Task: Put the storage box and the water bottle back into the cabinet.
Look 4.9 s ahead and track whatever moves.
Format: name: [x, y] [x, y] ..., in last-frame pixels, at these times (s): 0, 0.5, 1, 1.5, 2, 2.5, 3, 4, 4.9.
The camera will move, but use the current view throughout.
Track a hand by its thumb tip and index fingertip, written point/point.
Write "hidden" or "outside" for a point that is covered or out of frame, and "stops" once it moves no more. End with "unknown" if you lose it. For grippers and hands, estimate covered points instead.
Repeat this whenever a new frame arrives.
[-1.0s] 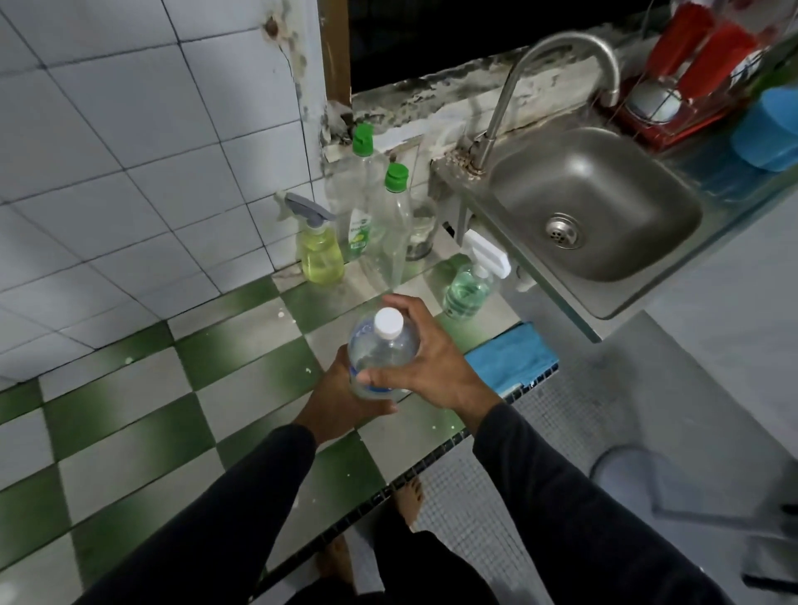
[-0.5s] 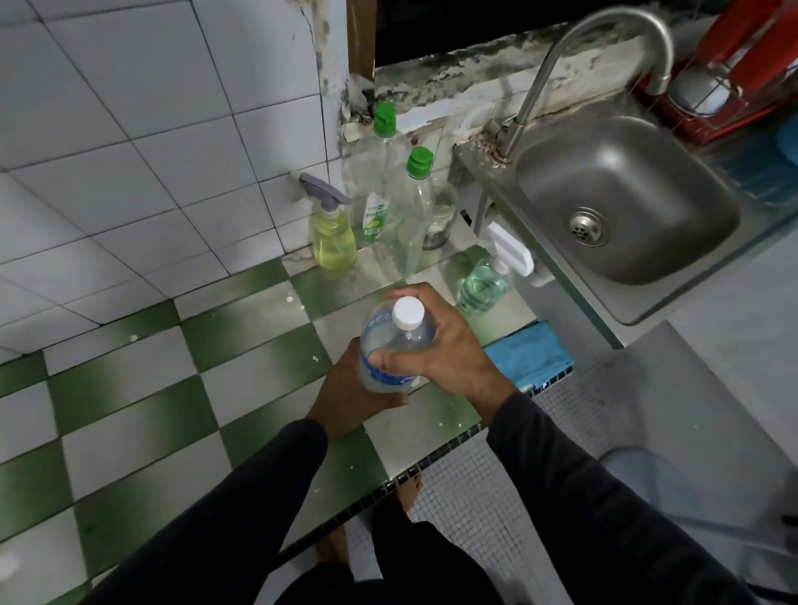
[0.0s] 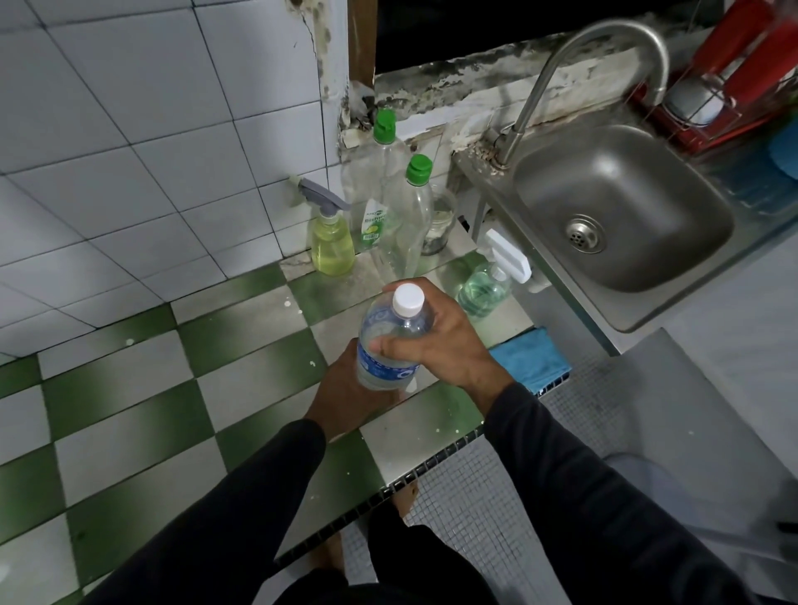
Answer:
clear water bottle with blue label and white cap: [391, 341] [381, 365] [348, 426] [334, 596] outside outside outside outside [188, 563]
left hand: [397, 394]/[386, 354] [391, 423]/[383, 368] [371, 494]/[355, 421] outside/[341, 546] outside outside outside outside [222, 568]/[197, 542]
right hand: [374, 342]/[390, 299] [358, 362]/[379, 322] [310, 430]/[343, 381] outside/[320, 560] outside outside outside outside [159, 601]/[168, 560]

